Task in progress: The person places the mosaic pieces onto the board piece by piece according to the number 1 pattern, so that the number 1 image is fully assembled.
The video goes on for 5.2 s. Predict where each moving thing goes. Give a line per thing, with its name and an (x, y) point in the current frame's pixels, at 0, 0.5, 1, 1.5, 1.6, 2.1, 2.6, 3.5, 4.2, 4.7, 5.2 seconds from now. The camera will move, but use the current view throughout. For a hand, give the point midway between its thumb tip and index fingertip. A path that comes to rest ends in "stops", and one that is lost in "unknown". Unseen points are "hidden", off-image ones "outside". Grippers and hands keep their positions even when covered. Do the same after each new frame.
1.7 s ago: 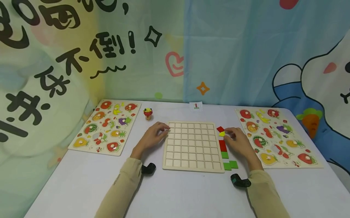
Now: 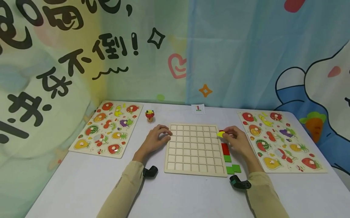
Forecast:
yellow triangular mosaic piece: (221, 134) (208, 133) (194, 133) (186, 134) stops
red square mosaic piece: (222, 131) (222, 131) (222, 131) (222, 131) (222, 131) (222, 131) (222, 131) (223, 133) (224, 133) (222, 132) (214, 132)
right hand: (226, 131) (213, 130) (199, 130) (192, 130) (192, 130) (192, 131) (196, 131) (224, 129) (227, 132) (228, 128) (218, 128)

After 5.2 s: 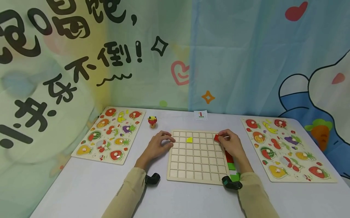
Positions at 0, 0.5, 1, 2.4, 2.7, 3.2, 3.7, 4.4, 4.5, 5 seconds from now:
red square mosaic piece: (217, 138) (211, 138) (203, 139) (196, 140) stops
red square mosaic piece: (227, 154) (227, 154) (227, 154) (227, 154) (227, 154) (227, 154) (227, 154) (229, 148) (229, 147) (230, 143)
right hand: (221, 135) (215, 134) (209, 136) (201, 137) (201, 137) (201, 138) (220, 139) (231, 144) stops

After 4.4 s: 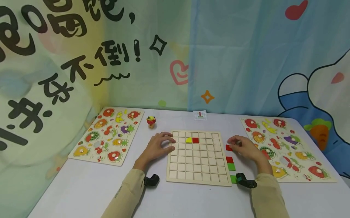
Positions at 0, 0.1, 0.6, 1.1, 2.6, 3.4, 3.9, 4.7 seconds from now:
red square mosaic piece: (229, 148) (229, 147) (230, 143) (229, 143) (218, 140) (208, 143) (201, 145) (196, 146)
right hand: (231, 144) (231, 144) (232, 143) (231, 143) (220, 139) (210, 142) (203, 144) (199, 145)

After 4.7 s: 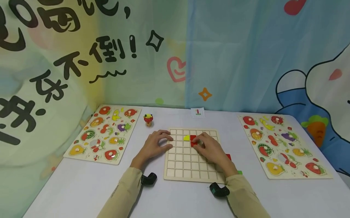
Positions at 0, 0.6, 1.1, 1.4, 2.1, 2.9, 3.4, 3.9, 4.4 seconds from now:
red square mosaic piece: (229, 157) (229, 157) (228, 157) (228, 157) (227, 158) (228, 157) (228, 153) (222, 150) (215, 151)
right hand: (197, 143) (197, 142) (205, 140) (217, 144) (227, 151) (229, 154) (229, 151) (225, 148) (219, 147)

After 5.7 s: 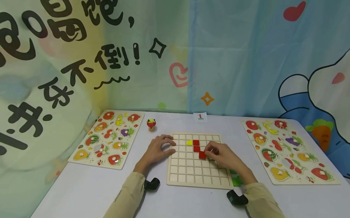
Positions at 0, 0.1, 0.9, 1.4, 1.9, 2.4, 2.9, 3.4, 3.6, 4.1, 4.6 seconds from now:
green square mosaic piece: (233, 172) (233, 172) (233, 172) (233, 172) (233, 172) (233, 172) (233, 172) (233, 172) (233, 170) (234, 164) (234, 162)
right hand: (208, 152) (207, 152) (203, 151) (202, 152) (209, 152) (225, 152) (233, 154) (233, 163) (233, 164) (234, 162) (234, 161)

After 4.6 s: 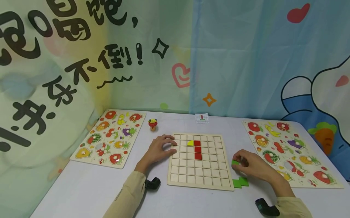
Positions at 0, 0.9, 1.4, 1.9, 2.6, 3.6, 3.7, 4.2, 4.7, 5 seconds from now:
green square mosaic piece: (235, 163) (222, 159) (212, 158) (203, 158) (195, 161) (191, 161) stops
right hand: (235, 162) (222, 158) (212, 158) (204, 158) (196, 160) (192, 161) (192, 161) (197, 158) (222, 157) (232, 164)

